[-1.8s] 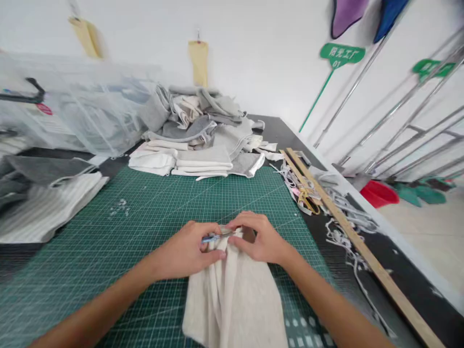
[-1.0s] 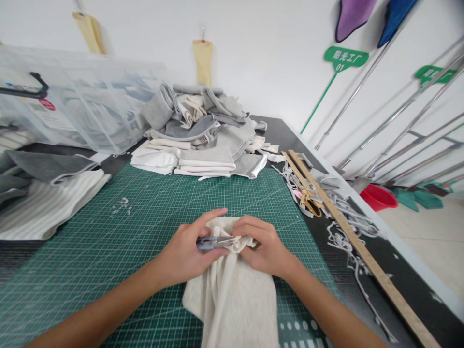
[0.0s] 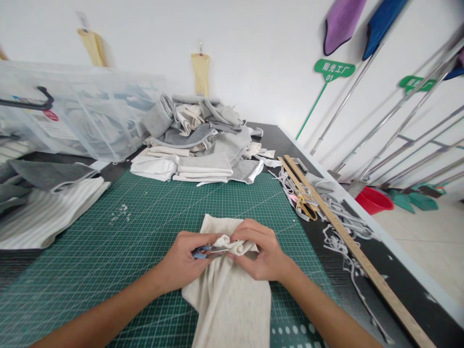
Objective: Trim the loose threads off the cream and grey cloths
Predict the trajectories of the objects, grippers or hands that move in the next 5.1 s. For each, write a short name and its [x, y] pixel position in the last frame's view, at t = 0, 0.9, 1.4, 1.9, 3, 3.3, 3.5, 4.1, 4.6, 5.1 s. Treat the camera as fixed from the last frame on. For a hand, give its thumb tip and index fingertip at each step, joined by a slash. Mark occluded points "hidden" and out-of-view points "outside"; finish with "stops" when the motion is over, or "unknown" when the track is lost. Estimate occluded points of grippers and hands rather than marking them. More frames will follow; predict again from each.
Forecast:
cream cloth: [231, 285] [230, 286] [231, 288] [230, 288] [230, 295] [230, 296] stops
blue-handled thread snips: [209, 251] [196, 239] [205, 245] [205, 248] [213, 245] [215, 244] [214, 245] [214, 243] [211, 243] [206, 239]
left hand: [220, 252]/[228, 243] [198, 248]/[213, 228] [208, 250]/[221, 236] [211, 254]/[222, 237] [213, 249]/[222, 231] [215, 249]/[221, 230] [215, 249]/[221, 232] [213, 248]/[218, 233] [212, 248]/[215, 235] [215, 241]/[216, 234]
right hand: [233, 252]/[229, 244] [230, 249]/[224, 244] [229, 250]/[225, 246] [231, 248]/[224, 245] [225, 248]/[224, 241] stops

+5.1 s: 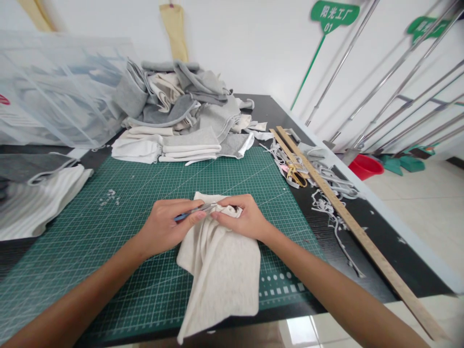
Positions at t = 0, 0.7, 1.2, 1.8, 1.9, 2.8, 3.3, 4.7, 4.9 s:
blue-handled thread snips: [194, 212] [202, 212] [201, 211] [197, 208] [195, 206] [177, 189] [185, 188] hidden [192, 195]
left hand: [203, 213]/[204, 206] [204, 216]/[207, 205] [207, 215]/[208, 205] [205, 209]/[206, 202] [203, 208]/[204, 201] [184, 190]/[189, 184] [188, 187]/[194, 185] [197, 201]/[198, 190] [194, 196]/[197, 197]
right hand: [213, 216]/[213, 217] [214, 211]/[213, 215] [215, 211]/[215, 215] [213, 210]/[213, 214] [212, 213]/[212, 210] [246, 192]/[246, 194] [243, 166]/[244, 169] [93, 181]/[89, 183] [110, 159]/[111, 158]

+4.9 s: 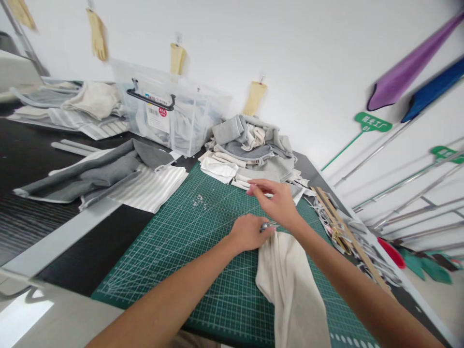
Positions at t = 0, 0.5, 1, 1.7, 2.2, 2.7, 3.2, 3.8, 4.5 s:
cream cloth: [290, 285] [290, 285] [291, 296] [305, 291] [307, 290] [308, 294] [307, 289] [302, 281] [301, 284]
blue-handled thread snips: [267, 226] [267, 220] [270, 225] [277, 235] [283, 247] stops
left hand: [275, 229]/[267, 229] [271, 215]/[271, 220] [273, 216]/[271, 220] [283, 238]/[287, 234] [286, 252]/[293, 244] [285, 251]/[291, 242] [288, 250]/[292, 242] [291, 253]/[293, 243] [289, 250]/[290, 246]
right hand: [252, 187]/[246, 184] [307, 233]/[302, 226] [277, 243]/[276, 239] [294, 254]/[294, 249] [298, 254]/[298, 252] [298, 255]/[299, 249] [298, 250]/[299, 248] [297, 246]/[297, 246] [295, 247]/[299, 246]

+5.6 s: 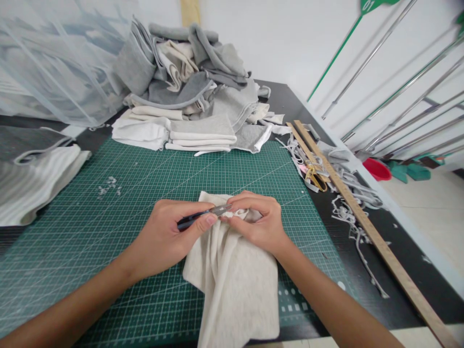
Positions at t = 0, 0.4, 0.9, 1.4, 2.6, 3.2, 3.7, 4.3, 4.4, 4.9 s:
blue-handled thread snips: [204, 217] [203, 216] [198, 208] [199, 214] [195, 212] [199, 215] [200, 217] [191, 208] [192, 208] [123, 165]
left hand: [213, 216]/[221, 211] [213, 217]/[218, 212] [208, 212]/[218, 205] [209, 217]/[218, 210] [205, 215]/[212, 213] [209, 220]/[214, 214] [210, 219]/[215, 213] [202, 212]/[210, 208] [202, 212]/[209, 207] [134, 170]/[142, 164]

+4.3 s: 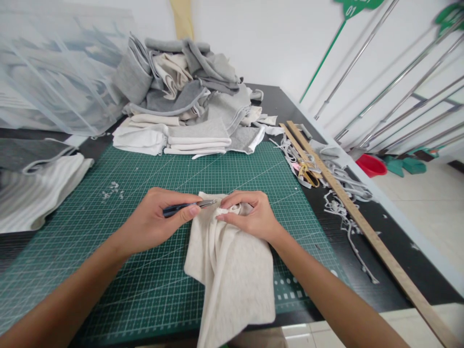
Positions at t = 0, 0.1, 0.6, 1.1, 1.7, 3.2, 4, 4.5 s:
blue-handled thread snips: [190, 206] [191, 206] [126, 170] [147, 200] [194, 211] [135, 205] [135, 225] [84, 252]
left hand: [200, 209]/[207, 206] [200, 209]/[206, 205] [136, 173]/[143, 169] [161, 208]/[169, 190] [205, 216]/[211, 205] [141, 206]/[137, 195] [142, 227]/[142, 211] [95, 249]/[92, 233]
right hand: [217, 218]/[221, 213] [217, 218]/[221, 213] [217, 218]/[221, 211] [218, 215]/[222, 210] [218, 216]/[220, 209] [218, 216]/[221, 210] [240, 181]/[237, 193] [90, 190]/[47, 195]

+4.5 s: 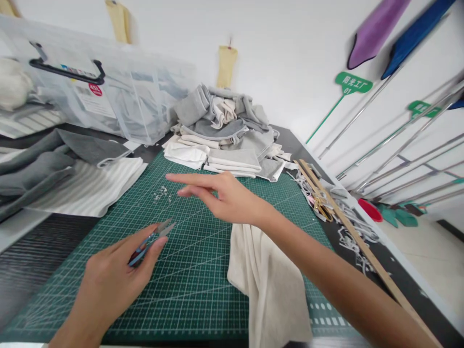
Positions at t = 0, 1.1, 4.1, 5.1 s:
cream cloth: [267, 278] [250, 290] [258, 272] [262, 277]
blue-handled thread snips: [152, 243] [177, 268] hidden hidden
left hand: [163, 241]/[157, 227] [186, 272]/[191, 249] unknown
right hand: [199, 191]/[174, 190] [232, 311]/[229, 264] [255, 282]/[251, 269] [264, 258]/[266, 268]

